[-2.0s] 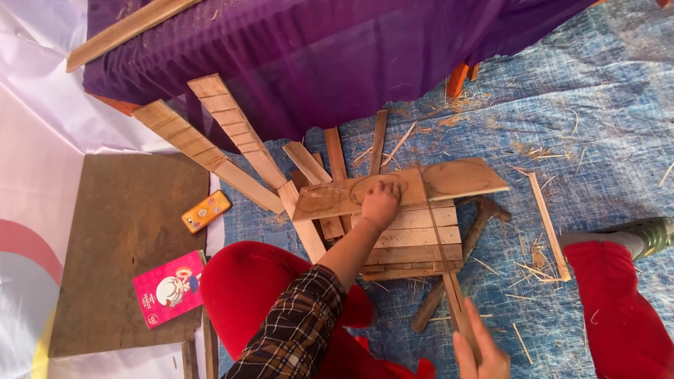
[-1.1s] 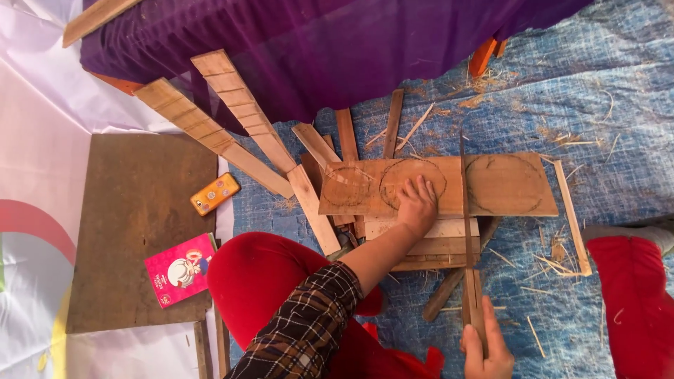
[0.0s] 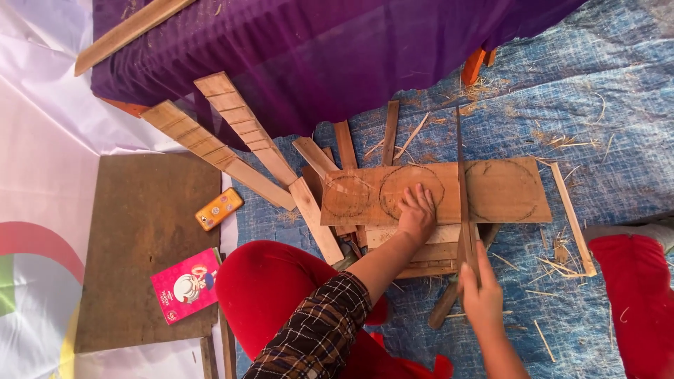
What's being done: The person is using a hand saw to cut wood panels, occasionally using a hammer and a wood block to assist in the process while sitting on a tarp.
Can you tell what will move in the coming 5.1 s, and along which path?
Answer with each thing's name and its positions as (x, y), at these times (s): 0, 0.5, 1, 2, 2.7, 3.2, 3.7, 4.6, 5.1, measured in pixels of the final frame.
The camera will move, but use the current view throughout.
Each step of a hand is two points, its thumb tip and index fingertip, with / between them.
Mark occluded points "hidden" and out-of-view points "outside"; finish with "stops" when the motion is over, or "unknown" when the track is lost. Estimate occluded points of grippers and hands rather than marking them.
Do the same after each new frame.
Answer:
wooden panel with drawn circles: (435, 194) (431, 188) (434, 195) (431, 192) (435, 193) (455, 193) (456, 196) (433, 189) (430, 194)
hand saw with wooden handle: (463, 205) (463, 227) (466, 209) (464, 216) (471, 216) (569, 218) (521, 187) (469, 208) (465, 228)
left hand: (428, 213)/(429, 190) (426, 206)/(425, 185) (429, 212)/(428, 191) (423, 207)/(423, 200) (333, 170)/(329, 182) (347, 187)/(346, 204) (350, 192)/(349, 206) (322, 177)/(322, 190) (419, 185)/(389, 160)
right hand: (465, 275)/(477, 249) (467, 296)/(481, 267) (466, 276)/(479, 251) (468, 280)/(477, 256) (475, 288)/(491, 267) (510, 286)/(541, 265) (479, 255)/(512, 240) (470, 281)/(486, 257) (471, 300)/(487, 273)

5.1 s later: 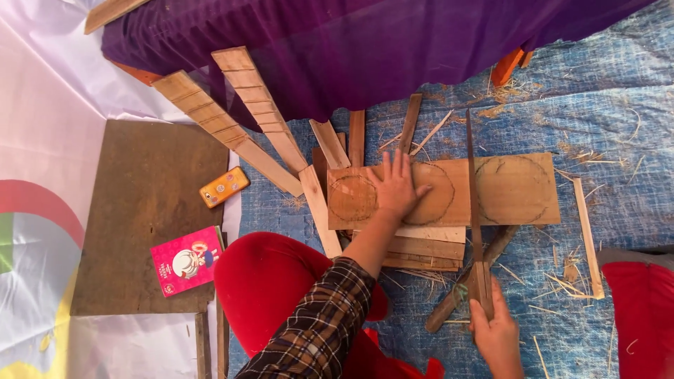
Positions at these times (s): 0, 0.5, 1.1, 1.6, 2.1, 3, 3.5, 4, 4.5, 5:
wooden panel with drawn circles: (442, 193) (439, 198) (439, 198) (439, 203) (454, 182) (447, 214) (445, 219) stops
hand saw with wooden handle: (476, 232) (469, 220) (469, 235) (474, 227) (505, 252) (489, 240) (481, 251) (480, 258) (481, 239) (479, 220)
left hand: (432, 183)/(404, 154) (424, 184)/(397, 169) (423, 184)/(396, 171) (427, 191)/(395, 174) (428, 165)/(424, 163) (427, 254)/(432, 214) (424, 255)/(422, 193) (423, 229)/(427, 195) (427, 244)/(426, 195) (429, 253)/(426, 194)
right hand: (475, 305)/(494, 280) (464, 287)/(483, 262) (467, 302)/(485, 276) (473, 287)/(495, 258) (510, 347)/(529, 311) (484, 309)/(506, 283) (481, 327)/(501, 298) (479, 336)/(499, 307) (480, 302)/(497, 280) (476, 281)/(492, 258)

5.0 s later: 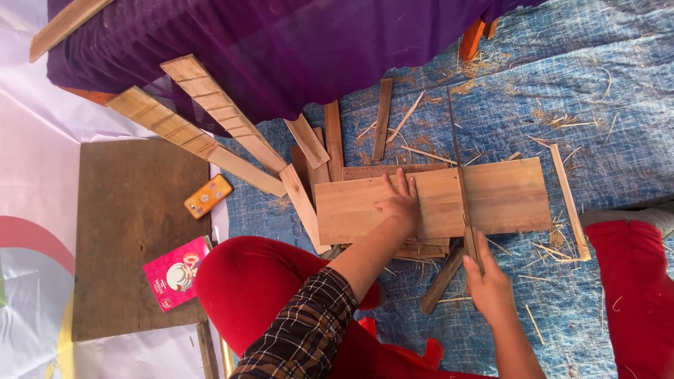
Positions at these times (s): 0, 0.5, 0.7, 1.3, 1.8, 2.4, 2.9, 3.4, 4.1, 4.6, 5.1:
wooden panel with drawn circles: (433, 202) (430, 202) (433, 200) (433, 203) (432, 204) (435, 205) (445, 219) (441, 219) (425, 190) stops
hand saw with wooden handle: (464, 200) (470, 243) (463, 196) (462, 255) (467, 212) (467, 200) (485, 221) (475, 217) (459, 183) (458, 187) (456, 213)
left hand: (419, 238)/(411, 178) (414, 227)/(410, 177) (413, 232)/(410, 176) (409, 216)/(411, 177) (412, 232)/(409, 179) (411, 221)/(412, 179) (416, 226)/(426, 180) (429, 194)/(403, 168) (421, 222)/(425, 181) (395, 213)/(415, 175) (416, 222)/(411, 167)
right hand: (467, 263)/(481, 237) (478, 310)/(492, 281) (466, 256)/(478, 230) (460, 317)/(477, 284) (470, 282)/(486, 253) (467, 267)/(482, 237) (479, 289)/(498, 261) (466, 282)/(488, 255) (467, 245)/(482, 218) (470, 249)/(481, 221) (462, 292)/(480, 262)

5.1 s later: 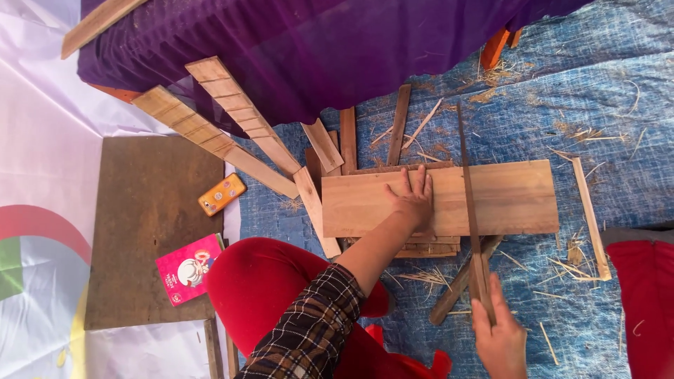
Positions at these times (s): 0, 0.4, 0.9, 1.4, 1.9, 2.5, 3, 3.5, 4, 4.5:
hand saw with wooden handle: (473, 226) (476, 255) (472, 221) (473, 209) (472, 217) (473, 207) (474, 226) (477, 255) (479, 263) (476, 233)
right hand: (475, 308)/(495, 278) (479, 345)/(498, 315) (470, 289)/(488, 262) (471, 279)/(487, 253) (472, 284)/(487, 256) (473, 272)/(486, 246) (475, 294)/(487, 266) (478, 332)/(493, 301) (480, 340)/(495, 309) (478, 301)/(491, 273)

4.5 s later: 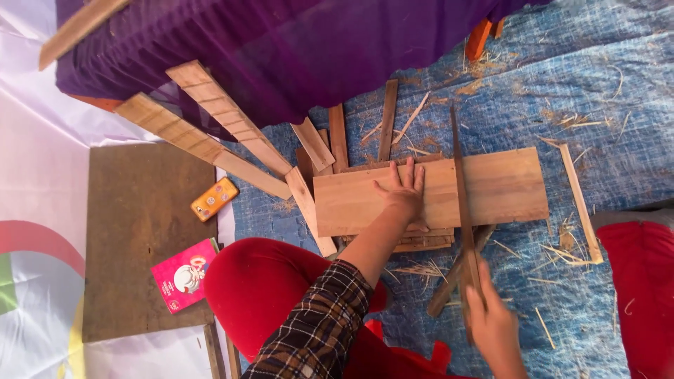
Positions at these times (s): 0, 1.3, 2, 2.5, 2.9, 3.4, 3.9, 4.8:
hand saw with wooden handle: (465, 226) (465, 245) (458, 194) (467, 259) (460, 195) (459, 192) (459, 212) (467, 233)
right hand: (471, 293)/(482, 265) (466, 311)/(479, 282) (444, 243)/(477, 206) (465, 354)/(492, 318) (454, 267)/(475, 240) (459, 258)/(477, 231) (455, 290)/(473, 259) (455, 324)/(478, 289)

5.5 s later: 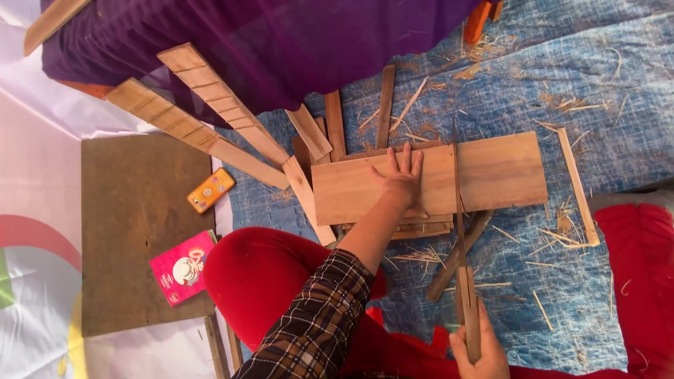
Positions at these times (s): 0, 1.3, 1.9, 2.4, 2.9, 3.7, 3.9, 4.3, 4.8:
wooden panel with drawn circles: (429, 180) (429, 183) (426, 186) (426, 181) (424, 184) (428, 172) (429, 157) (437, 156) (424, 194)
hand saw with wooden handle: (461, 242) (566, 204) (548, 216) (541, 205) stops
left hand: (423, 220)/(418, 156) (425, 220)/(417, 156) (424, 225)/(414, 160) (422, 227)/(416, 169) (411, 226)/(414, 176) (411, 210)/(420, 173) (405, 164)/(407, 155) (403, 151)/(411, 133) (401, 174)/(401, 161)
right hand: (452, 339)/(476, 301) (508, 272)/(546, 245) (481, 271)/(496, 250) (439, 266)/(454, 243) (441, 258)/(445, 250) (487, 212)/(486, 191) (488, 206)/(497, 178) (482, 220)/(480, 212) (480, 212)/(474, 217)

